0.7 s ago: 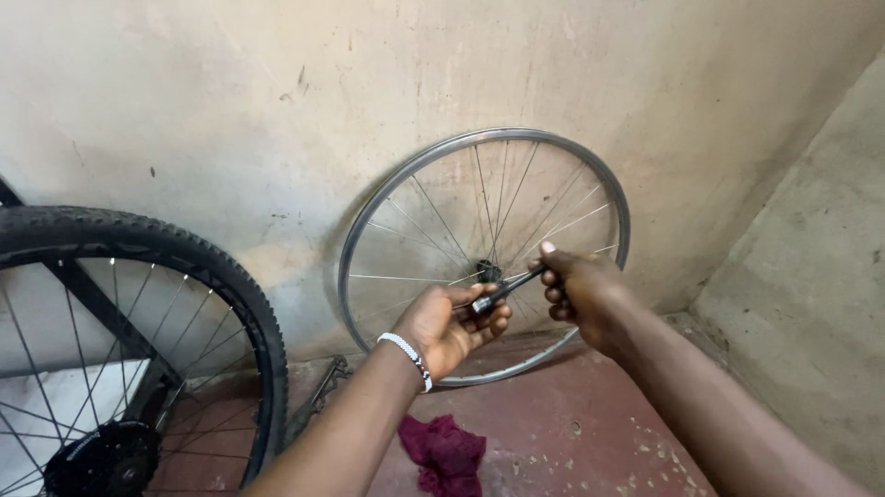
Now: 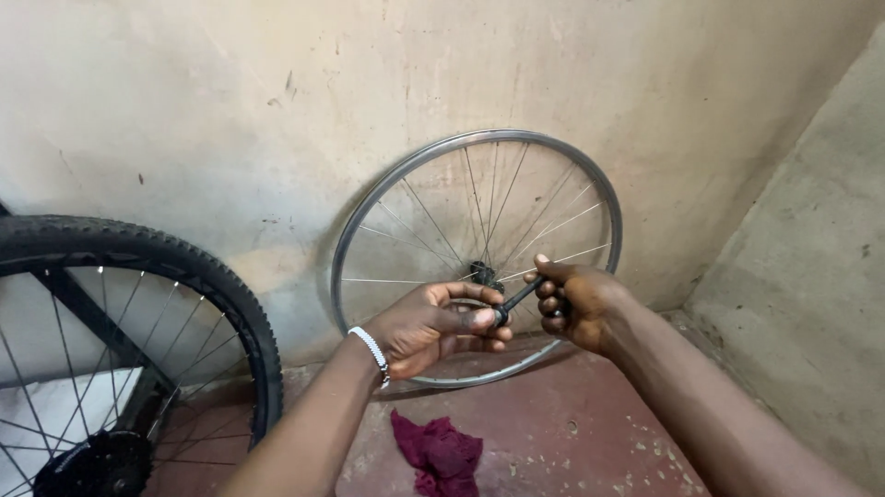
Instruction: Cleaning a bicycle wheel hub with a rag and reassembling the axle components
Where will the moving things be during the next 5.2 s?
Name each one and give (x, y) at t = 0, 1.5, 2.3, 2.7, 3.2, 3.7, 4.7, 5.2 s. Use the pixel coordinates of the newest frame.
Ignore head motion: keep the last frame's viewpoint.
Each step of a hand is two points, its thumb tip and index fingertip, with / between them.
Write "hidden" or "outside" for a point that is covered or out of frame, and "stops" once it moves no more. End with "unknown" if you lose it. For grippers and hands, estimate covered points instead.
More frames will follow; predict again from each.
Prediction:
black metal axle with cone nuts: (523, 293) (519, 291) (527, 294) (527, 296) (503, 293) (481, 301) (462, 295) (465, 296)
left hand: (489, 318)/(497, 299) (479, 295)/(492, 292) (488, 323)/(498, 299) (488, 326)/(497, 302) (444, 296)/(455, 288) (431, 285)/(436, 294) (412, 281)/(416, 291) (419, 281)/(424, 290)
right hand: (542, 257)/(539, 276) (553, 250)/(550, 272) (553, 258)/(546, 275) (555, 259)/(548, 276) (540, 277)/(534, 289) (518, 291)/(514, 308) (516, 292)/(514, 298) (514, 291)/(520, 295)

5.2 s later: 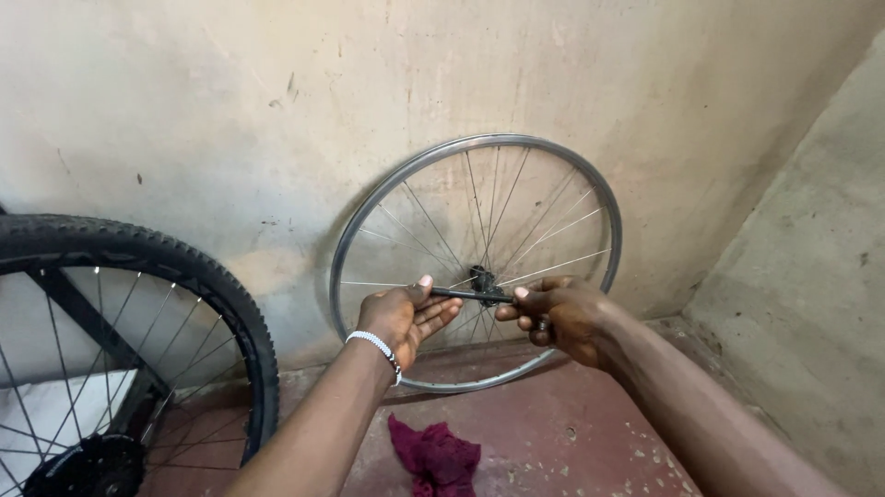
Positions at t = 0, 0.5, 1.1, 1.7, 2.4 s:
right hand: (518, 291)/(524, 295) (514, 298)/(514, 292) (516, 292)/(510, 294) (520, 281)/(516, 300) (520, 273)/(519, 298)

